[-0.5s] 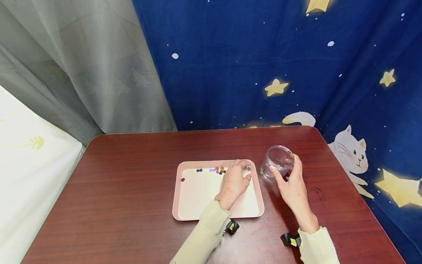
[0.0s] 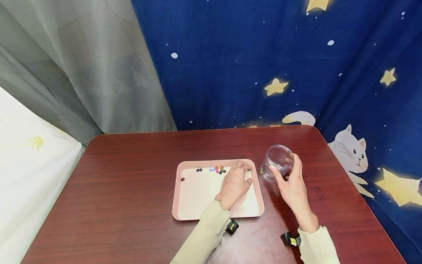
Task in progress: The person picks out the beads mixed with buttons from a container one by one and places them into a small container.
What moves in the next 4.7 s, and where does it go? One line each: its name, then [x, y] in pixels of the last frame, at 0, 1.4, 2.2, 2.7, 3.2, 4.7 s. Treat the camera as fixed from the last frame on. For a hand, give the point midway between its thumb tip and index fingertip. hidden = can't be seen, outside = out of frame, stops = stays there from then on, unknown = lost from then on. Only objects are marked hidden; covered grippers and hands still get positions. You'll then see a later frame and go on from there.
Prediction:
teal bead: [249, 169] [252, 181] [253, 179] [252, 174] [253, 167] [264, 160]
left hand: [247, 174] [247, 183] [248, 181] [247, 176] [249, 169] [260, 161]

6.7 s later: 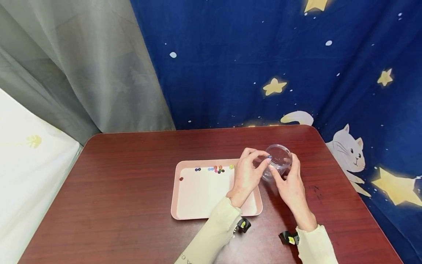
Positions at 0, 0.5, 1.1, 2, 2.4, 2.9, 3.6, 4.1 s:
left hand: [266, 158] [266, 158] [266, 158] [253, 162] [250, 164] [243, 167] [241, 170] [240, 171]

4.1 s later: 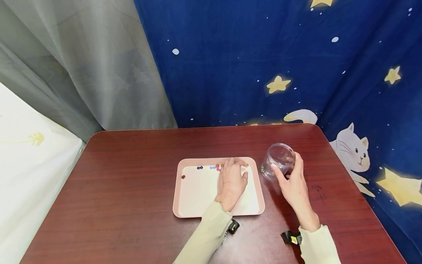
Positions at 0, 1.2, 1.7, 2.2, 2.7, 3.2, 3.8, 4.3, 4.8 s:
yellow bead: hidden [240, 174] [241, 174] [241, 176] [243, 174] [249, 167] [252, 162] [256, 162] [259, 161]
left hand: [243, 170] [238, 177] [240, 176] [239, 178] [240, 177] [245, 169] [249, 163] [253, 163] [256, 162]

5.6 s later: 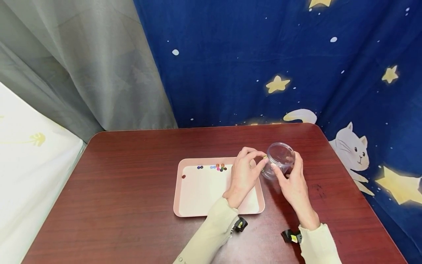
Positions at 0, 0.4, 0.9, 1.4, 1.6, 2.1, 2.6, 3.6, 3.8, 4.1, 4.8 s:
yellow bead: [265, 157] [269, 157] [272, 156] [274, 156] [274, 156] [274, 167] [273, 178] [273, 178] hidden hidden hidden
left hand: [263, 158] [267, 159] [270, 157] [272, 156] [273, 157] [272, 158] [271, 158] [256, 161] [253, 161] [252, 163] [250, 166]

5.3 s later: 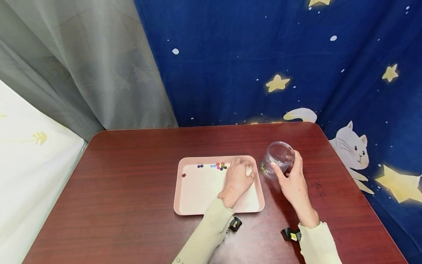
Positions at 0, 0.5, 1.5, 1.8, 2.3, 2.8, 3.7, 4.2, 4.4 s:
pale amber bead: hidden hidden [249, 177] [250, 176] [250, 175] [253, 169] [255, 161] [260, 158] [261, 156]
left hand: [249, 170] [249, 171] [246, 179] [247, 177] [247, 176] [249, 171] [253, 162] [256, 159] [258, 158]

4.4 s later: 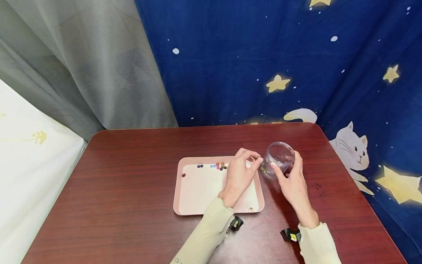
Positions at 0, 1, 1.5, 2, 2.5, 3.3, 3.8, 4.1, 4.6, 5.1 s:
pale amber bead: [261, 157] [267, 156] [269, 156] [272, 155] [274, 154] hidden hidden hidden hidden hidden
left hand: [258, 158] [265, 158] [267, 157] [269, 156] [271, 154] [270, 155] [265, 155] [260, 159] [256, 168] [252, 176]

